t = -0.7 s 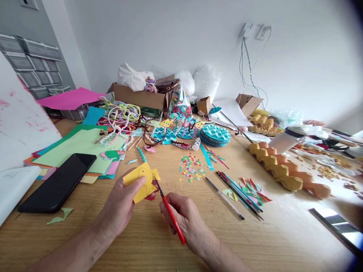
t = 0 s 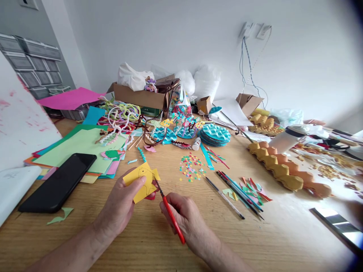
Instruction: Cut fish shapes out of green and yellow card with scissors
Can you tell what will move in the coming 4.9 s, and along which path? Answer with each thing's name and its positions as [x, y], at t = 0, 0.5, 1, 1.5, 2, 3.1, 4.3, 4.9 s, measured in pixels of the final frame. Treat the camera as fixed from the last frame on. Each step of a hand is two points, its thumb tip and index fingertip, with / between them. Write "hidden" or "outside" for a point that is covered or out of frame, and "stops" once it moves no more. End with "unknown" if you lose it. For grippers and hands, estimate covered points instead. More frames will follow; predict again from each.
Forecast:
yellow card with fish drawing: [142, 182] [142, 182] [142, 182] [142, 182] [145, 184] [158, 214] [152, 196] [154, 198]
red-handled scissors: [170, 211] [169, 210] [169, 209] [170, 210] [184, 187] [181, 189] [174, 220] [173, 223]
left hand: [150, 176]/[152, 174] [150, 177]/[152, 172] [151, 176]/[152, 173] [150, 176]/[151, 173] [152, 177]/[152, 171] [165, 200]/[162, 197] [152, 180]/[146, 185] [154, 181]/[147, 186]
right hand: [161, 201]/[168, 218] [160, 201]/[169, 218] [161, 201]/[169, 216] [161, 201]/[169, 218] [169, 191]/[174, 189] [168, 199]/[173, 191] [153, 210]/[164, 219] [151, 209]/[160, 222]

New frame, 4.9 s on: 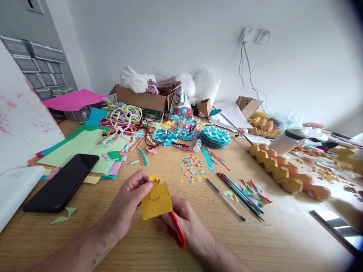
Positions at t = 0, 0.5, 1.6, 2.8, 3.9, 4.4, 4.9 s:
yellow card with fish drawing: [157, 199] [156, 199] [157, 200] [158, 200] [150, 203] [150, 205] [149, 206]
red-handled scissors: [175, 224] [175, 224] [175, 225] [175, 224] [179, 215] stops
right hand: [154, 210]/[162, 222] [154, 210]/[162, 222] [155, 213]/[162, 223] [154, 210]/[165, 225] [163, 209]/[172, 222] [166, 207]/[177, 223] [164, 208]/[177, 223]

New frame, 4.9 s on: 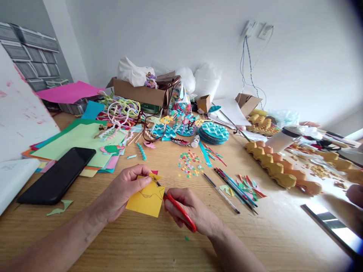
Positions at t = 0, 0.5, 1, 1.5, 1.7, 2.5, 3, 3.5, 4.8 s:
yellow card with fish drawing: [146, 198] [145, 198] [142, 198] [139, 199] [137, 196] [157, 186] [140, 174] [139, 172] [142, 177]
red-handled scissors: [177, 207] [176, 207] [175, 206] [173, 207] [183, 201] [187, 182] [180, 201] [172, 203] [171, 204]
left hand: [157, 178]/[151, 181] [157, 178]/[150, 181] [155, 179]/[148, 183] [153, 182]/[149, 181] [150, 178]/[147, 176] [158, 175]/[161, 174] [154, 173]/[151, 172] [151, 172]/[150, 169] [153, 175]/[155, 172]
right hand: [161, 200]/[174, 215] [162, 200]/[174, 214] [163, 205]/[173, 215] [162, 207]/[174, 215] [171, 203]/[182, 209] [171, 184]/[178, 180] [166, 194]/[174, 207] [160, 198]/[168, 213] [159, 197]/[164, 211]

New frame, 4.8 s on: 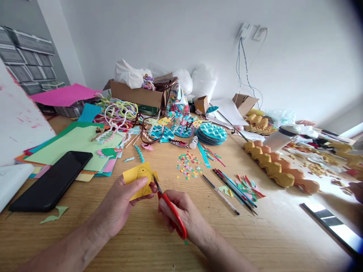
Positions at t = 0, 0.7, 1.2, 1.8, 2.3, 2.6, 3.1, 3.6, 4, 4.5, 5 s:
left hand: [150, 178]/[152, 174] [150, 178]/[153, 174] [151, 178]/[153, 174] [150, 178]/[153, 175] [148, 178]/[151, 174] [147, 178]/[151, 174] [146, 181]/[151, 179] [145, 183]/[150, 182] [146, 182]/[151, 181] [149, 179]/[149, 178] [150, 180]/[152, 181]
right hand: [157, 201]/[162, 215] [158, 199]/[162, 213] [157, 198]/[162, 214] [158, 200]/[164, 214] [159, 202]/[168, 216] [159, 203]/[168, 217] [158, 205]/[168, 219] [159, 207]/[170, 221] [159, 207]/[171, 220] [157, 204]/[167, 220] [157, 201]/[163, 216]

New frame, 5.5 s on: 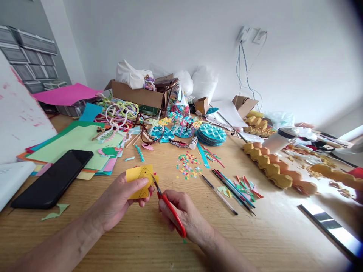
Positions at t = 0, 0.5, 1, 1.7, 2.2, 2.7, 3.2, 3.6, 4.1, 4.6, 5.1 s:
yellow card with fish drawing: [140, 181] [140, 182] [141, 183] [140, 184] [141, 185] [141, 186] [142, 186] stops
left hand: [151, 179]/[153, 180] [152, 179]/[153, 181] [154, 181]/[154, 181] [152, 179]/[153, 181] [152, 180]/[153, 181] [154, 181]/[154, 185] [153, 182]/[156, 186] [153, 182]/[155, 187] [154, 184]/[156, 190] [154, 185]/[154, 194] [154, 188]/[154, 197]

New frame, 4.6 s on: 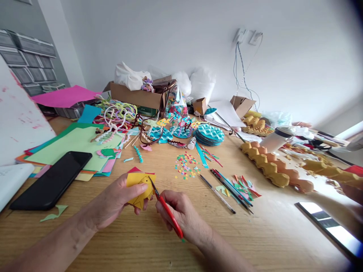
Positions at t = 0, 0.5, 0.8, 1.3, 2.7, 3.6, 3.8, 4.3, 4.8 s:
yellow card with fish drawing: [140, 188] [140, 189] [141, 190] [140, 190] [141, 178] [137, 175] [142, 177] [146, 180] [147, 182]
red-handled scissors: [166, 208] [165, 208] [165, 208] [165, 208] [180, 227] [184, 226] stops
small yellow card scrap: hidden hidden hidden hidden [157, 182] [175, 181] [222, 185] hidden hidden
left hand: [151, 185]/[151, 193] [151, 188]/[152, 196] [152, 188]/[153, 197] [150, 189]/[151, 197] [149, 182]/[148, 179] [142, 178]/[139, 180] [146, 184]/[141, 185] [150, 184]/[148, 174] [148, 184]/[149, 176]
right hand: [154, 203]/[163, 216] [154, 202]/[162, 215] [153, 204]/[163, 215] [153, 204]/[165, 216] [189, 224]/[188, 225] [180, 176]/[177, 178] [222, 178]/[218, 181] [214, 179]/[210, 181] [156, 177]/[159, 183]

